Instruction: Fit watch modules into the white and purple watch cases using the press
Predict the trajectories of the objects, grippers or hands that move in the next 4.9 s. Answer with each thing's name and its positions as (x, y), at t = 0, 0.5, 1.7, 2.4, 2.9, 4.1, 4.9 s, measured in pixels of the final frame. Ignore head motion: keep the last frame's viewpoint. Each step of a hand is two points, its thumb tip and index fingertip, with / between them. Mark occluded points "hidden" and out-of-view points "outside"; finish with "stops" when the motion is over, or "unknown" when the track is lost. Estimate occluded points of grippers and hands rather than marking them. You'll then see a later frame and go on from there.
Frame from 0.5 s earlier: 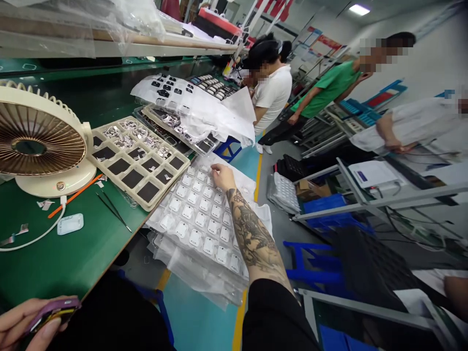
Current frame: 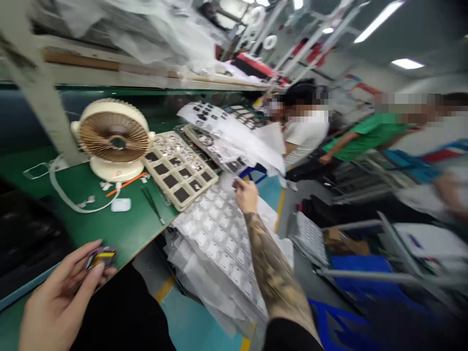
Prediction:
purple watch case: hidden (73, 268) outside outside (25, 248) hidden hidden
purple watch case: hidden hidden outside outside (36, 257) (3, 304) (3, 301)
press lever with red handle: hidden outside hidden outside hidden hidden (70, 170)
right hand: (234, 181)/(234, 181) (96, 269)/(74, 266) unknown

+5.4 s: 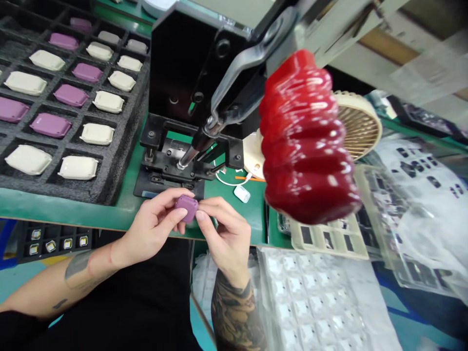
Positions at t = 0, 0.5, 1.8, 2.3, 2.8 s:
purple watch case: (186, 208) (185, 207) hidden hidden (201, 217)
right hand: (196, 211)/(189, 211) (200, 211)/(192, 210) (386, 254)/(373, 242) (387, 212)/(399, 219) (434, 222)/(410, 212)

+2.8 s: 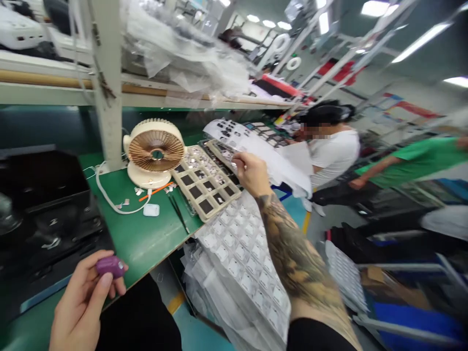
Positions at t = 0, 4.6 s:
purple watch case: (110, 266) outside
right hand: (237, 160)/(231, 160) outside

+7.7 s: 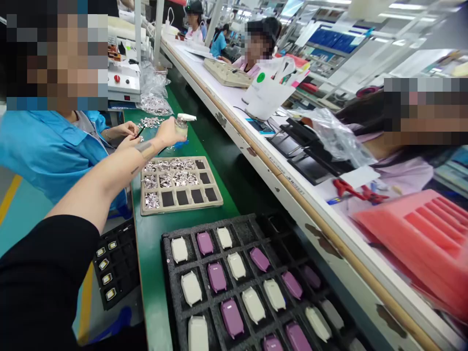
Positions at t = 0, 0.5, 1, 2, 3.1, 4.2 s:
glass dispenser bottle with metal flip lid: (181, 130) (186, 145) (174, 156) (186, 145) stops
left hand: (186, 134)/(178, 125) (191, 144)/(187, 139) (163, 196)/(165, 195) (154, 248)/(166, 242) (153, 263)/(165, 256) (162, 271)/(161, 257)

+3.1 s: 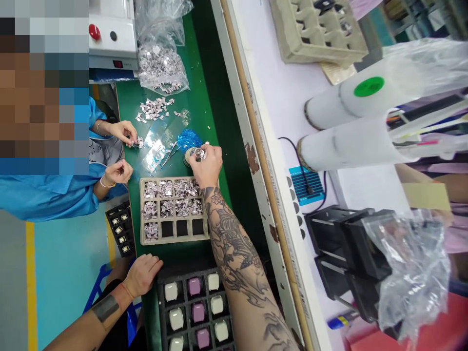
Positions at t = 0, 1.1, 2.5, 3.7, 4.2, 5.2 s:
glass dispenser bottle with metal flip lid: (195, 156) (196, 157) (194, 158) (131, 342) (115, 281) (111, 301)
small white cloth: hidden hidden hidden outside (127, 281) (127, 301)
left hand: (153, 269)/(163, 263) (160, 272)/(160, 261) (156, 267)/(162, 260) (137, 288)/(149, 303) (117, 260)/(127, 264) (120, 273)/(129, 279)
right hand: (194, 155)/(199, 148) (194, 157)/(197, 148) (194, 159)/(196, 149) outside (118, 286)/(122, 277) (116, 305)/(119, 299)

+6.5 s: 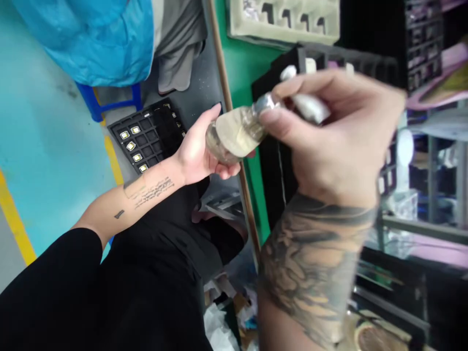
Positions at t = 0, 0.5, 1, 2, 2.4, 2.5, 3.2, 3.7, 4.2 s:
glass dispenser bottle with metal flip lid: (238, 133) (330, 103) (238, 161) (199, 167) (195, 167) (196, 167) (195, 157) stops
small white cloth: (303, 96) (304, 128) (305, 158) (231, 163) (240, 164) (236, 160) (224, 173) (204, 188) (207, 184)
left hand: (213, 107)/(259, 137) (304, 59)/(361, 115) (235, 126)/(245, 155) (199, 145)/(212, 160) (194, 145)/(208, 159) (194, 145)/(209, 159) (187, 141)/(205, 145) (184, 145)/(200, 145) (185, 145)/(201, 145)

